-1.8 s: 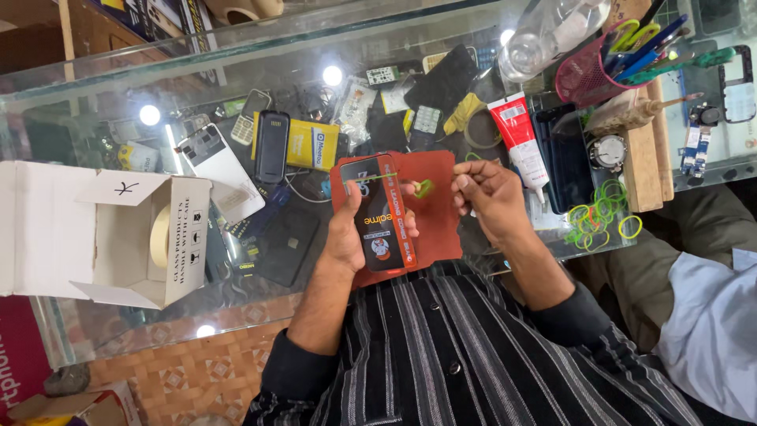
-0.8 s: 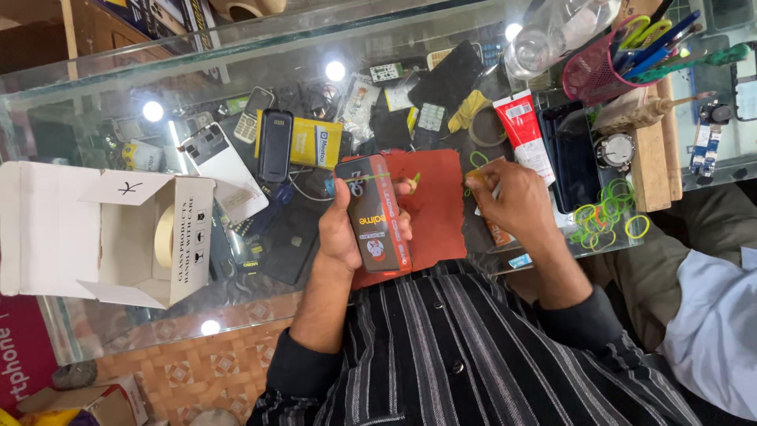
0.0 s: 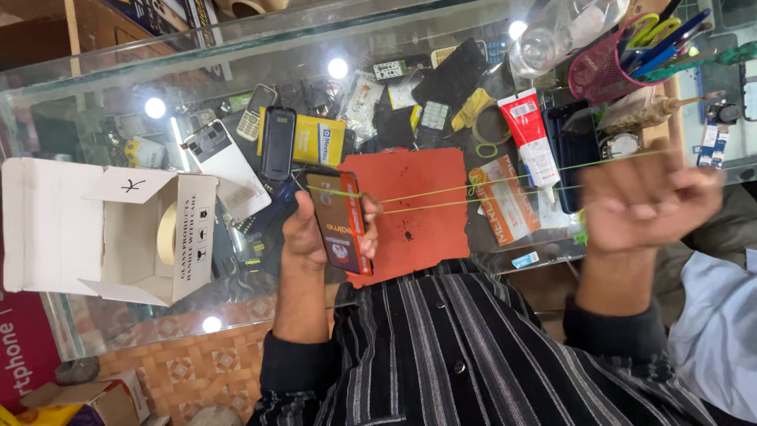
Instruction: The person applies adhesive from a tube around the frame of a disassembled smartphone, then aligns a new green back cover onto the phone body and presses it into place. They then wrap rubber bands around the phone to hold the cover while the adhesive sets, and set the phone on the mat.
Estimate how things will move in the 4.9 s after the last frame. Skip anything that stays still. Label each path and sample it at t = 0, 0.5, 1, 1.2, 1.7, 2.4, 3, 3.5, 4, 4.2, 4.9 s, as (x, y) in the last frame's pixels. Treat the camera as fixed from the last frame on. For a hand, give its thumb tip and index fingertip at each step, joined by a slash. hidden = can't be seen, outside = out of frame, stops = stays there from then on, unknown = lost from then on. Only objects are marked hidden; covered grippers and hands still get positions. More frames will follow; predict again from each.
smartphone with red-printed screen film: (339, 222) (435, 235) (441, 224) (450, 224) (381, 191) (443, 239) (461, 237) (470, 258) (458, 257) (461, 258) (453, 252)
green rubber band: (334, 192) hidden hidden hidden (369, 151) (423, 192) (474, 232) (480, 255) (470, 242) (466, 249) (459, 241)
green rubber band: (509, 186) (449, 207) (451, 201) (441, 205) (444, 186) (442, 230) (444, 248) (447, 257) (453, 258) (454, 261) (447, 254)
left hand: (292, 196)/(369, 207) (413, 219)/(440, 218) (448, 233)/(426, 241) (454, 234)/(432, 257) (329, 173)/(408, 173) (450, 249)/(438, 268) (430, 251)/(436, 263) (453, 275)/(448, 251) (419, 244)/(466, 267) (420, 254)/(470, 262) (411, 244)/(461, 254)
right hand: (669, 184)/(648, 194) (453, 247)/(444, 217) (455, 233)/(448, 202) (450, 249)/(449, 204) (671, 176)/(623, 206) (448, 266)/(436, 224) (483, 245)/(486, 209) (476, 265)/(482, 239) (495, 257)/(499, 208) (487, 248)/(491, 224) (483, 245)/(474, 209)

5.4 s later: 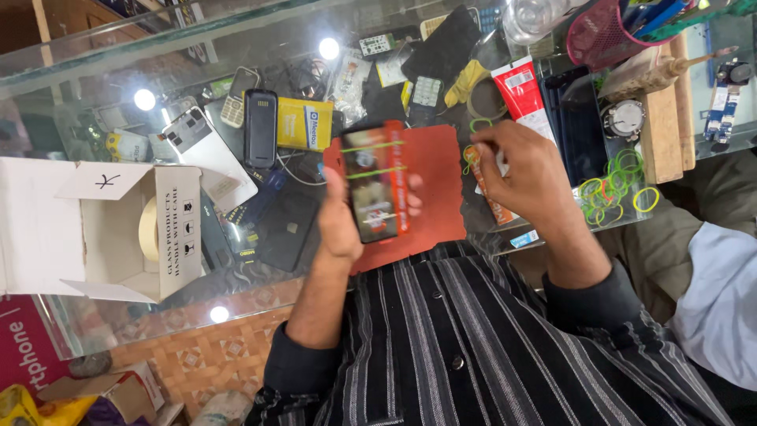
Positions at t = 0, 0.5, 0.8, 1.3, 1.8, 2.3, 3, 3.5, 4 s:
smartphone with red-printed screen film: (375, 183) (381, 186) (410, 189) (315, 187) (356, 215) (402, 256) (448, 226) (406, 212) (426, 217)
green rubber band: (371, 147) (374, 150) (411, 162) (300, 157) (316, 206) (347, 272) (391, 264) (420, 259) (430, 258)
green rubber band: (375, 172) (381, 173) (410, 184) (314, 181) (344, 216) (378, 261) (400, 247) (414, 237) (429, 243)
green rubber band: (471, 155) (478, 155) (463, 169) (495, 171) (484, 220) (463, 225) (452, 200) (485, 178) (487, 175)
left hand: (322, 169)/(400, 159) (355, 173)/(412, 168) (391, 196)/(442, 184) (272, 187)/(348, 183) (366, 228)/(384, 201) (414, 199)/(414, 150) (452, 231)/(443, 237) (341, 180)/(441, 185) (392, 207)/(443, 176)
right hand: (482, 148)/(478, 138) (487, 158)/(490, 154) (477, 165)/(475, 163) (739, 169)/(696, 163) (460, 264)/(468, 194) (451, 253)/(443, 235) (455, 234)/(459, 209) (660, 152)/(631, 198) (459, 191)/(458, 125)

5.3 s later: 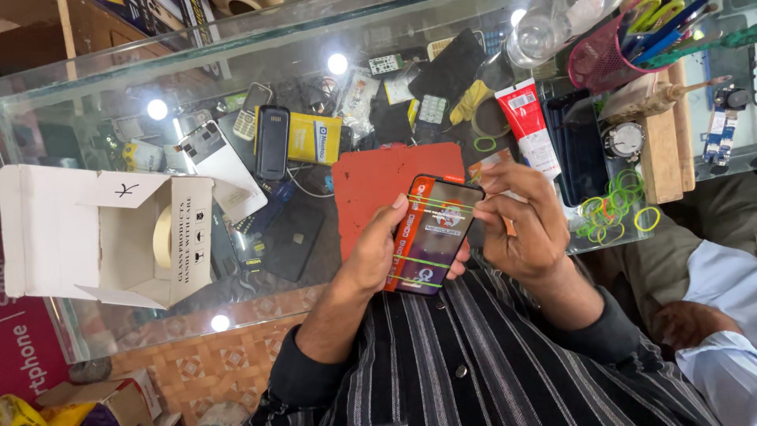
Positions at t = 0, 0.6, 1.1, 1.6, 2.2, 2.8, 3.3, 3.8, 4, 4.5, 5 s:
smartphone with red-printed screen film: (432, 235) (398, 215) (376, 201) (417, 207) (416, 204) (416, 200) (403, 201) (402, 207) (404, 209) (370, 217) (415, 233)
green rubber band: (416, 282) (396, 261) (392, 240) (422, 246) (420, 243) (423, 239) (414, 241) (400, 245) (407, 250) (383, 260) (405, 273)
green rubber band: (422, 263) (396, 240) (385, 220) (419, 228) (417, 225) (420, 220) (409, 220) (402, 226) (406, 231) (376, 241) (409, 256)
green rubber band: (440, 204) (399, 183) (366, 173) (414, 176) (413, 171) (412, 168) (397, 169) (403, 172) (402, 176) (364, 188) (421, 210)
green rubber band: (485, 143) (485, 143) (482, 145) (461, 181) (455, 169) (455, 164) (443, 181) (466, 183) (456, 192) (451, 205) (508, 217)
left hand: (400, 193)/(456, 212) (355, 170)/(425, 199) (319, 175)/(398, 172) (373, 179)/(446, 185) (377, 176)/(445, 177) (383, 170)/(451, 170) (361, 169)/(426, 166) (376, 174)/(429, 180) (364, 182)/(437, 187) (318, 192)/(397, 227) (350, 188)/(443, 208)
right hand: (473, 200)/(488, 199) (533, 154)/(535, 150) (486, 157)/(489, 149) (471, 180)/(467, 180) (462, 174)/(466, 173) (461, 168)/(465, 169) (497, 140)/(497, 144) (480, 165)/(474, 175) (466, 177)/(462, 188) (526, 191)/(511, 212) (500, 225)/(485, 202)

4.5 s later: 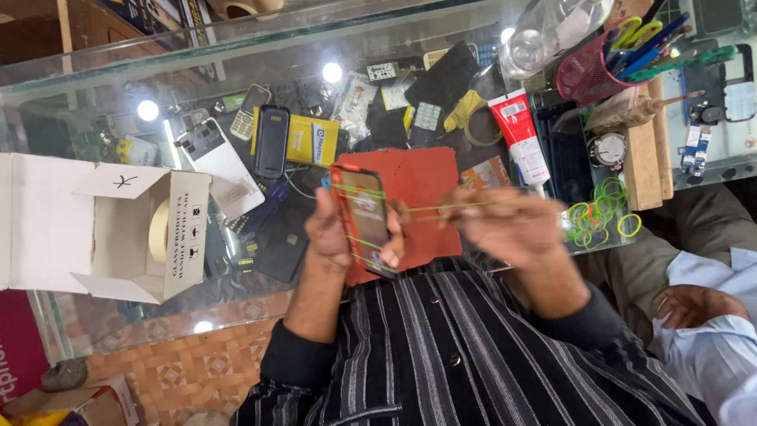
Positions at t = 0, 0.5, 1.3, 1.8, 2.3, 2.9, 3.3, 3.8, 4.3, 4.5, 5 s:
smartphone with red-printed screen film: (364, 220) (408, 236) (439, 233) (391, 192) (400, 196) (442, 244) (445, 232) (418, 209) (414, 208) (422, 217) (420, 231)
green rubber band: (376, 263) (398, 275) (398, 254) (398, 241) (420, 243) (415, 262) (412, 273) (407, 259) (403, 258) (405, 265) (403, 273)
green rubber band: (369, 244) (401, 259) (398, 234) (396, 219) (413, 222) (422, 246) (427, 259) (412, 235) (408, 235) (413, 243) (410, 255)
green rubber band: (358, 192) (414, 214) (399, 176) (389, 152) (387, 158) (466, 224) (463, 209) (423, 171) (420, 169) (435, 183) (430, 203)
green rubber band: (444, 209) (498, 222) (440, 200) (460, 194) (476, 168) (450, 232) (442, 229) (418, 203) (414, 202) (424, 213) (419, 231)
left hand: (314, 194)/(390, 230) (345, 192)/(435, 213) (461, 242)/(439, 217) (349, 179)/(414, 190) (360, 194)/(430, 195) (445, 236)/(443, 260) (430, 228)/(448, 243) (381, 189)/(441, 208) (378, 191)/(437, 207) (380, 194)/(440, 210) (389, 187)/(440, 215)
right hand: (515, 198)/(500, 218) (489, 230)/(476, 208) (447, 246)/(440, 215) (554, 188)/(558, 221) (465, 168)/(491, 112) (448, 246)/(442, 219) (454, 233)/(446, 202) (454, 220)/(458, 206) (448, 218)/(454, 210) (471, 201)/(483, 170) (468, 206)/(476, 193)

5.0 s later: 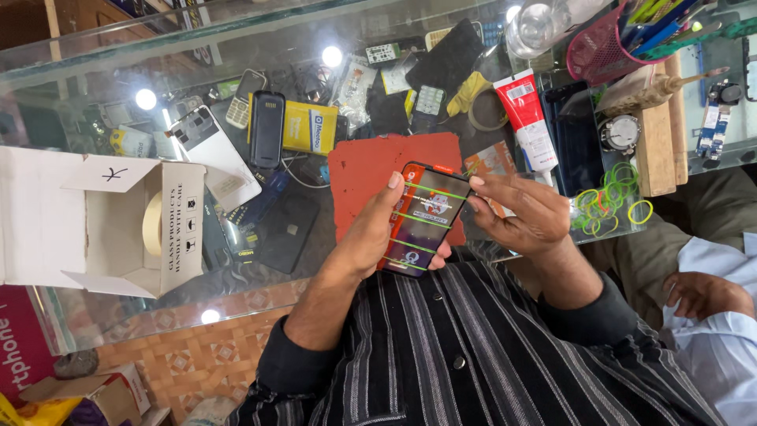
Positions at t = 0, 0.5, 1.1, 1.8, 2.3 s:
smartphone with red-printed screen film: (423, 220) (423, 218) (366, 192) (411, 199) (326, 201)
green rubber band: (406, 263) (406, 260) (380, 231) (409, 238) (342, 239)
green rubber band: (413, 245) (413, 243) (374, 212) (410, 221) (336, 223)
green rubber band: (434, 191) (433, 190) (357, 163) (412, 173) (313, 173)
green rubber band: (422, 220) (421, 218) (365, 187) (411, 198) (326, 199)
green rubber band: hidden hidden (468, 179) (467, 176) (498, 192)
left hand: (391, 175)/(444, 202) (389, 174)/(446, 200) (310, 175)/(391, 172) (375, 188)/(433, 185) (263, 186)/(356, 204)
right hand: (474, 194)/(481, 180) (471, 192)/(479, 177) (454, 206)/(457, 197) (461, 200)/(466, 193) (662, 198)/(635, 224)

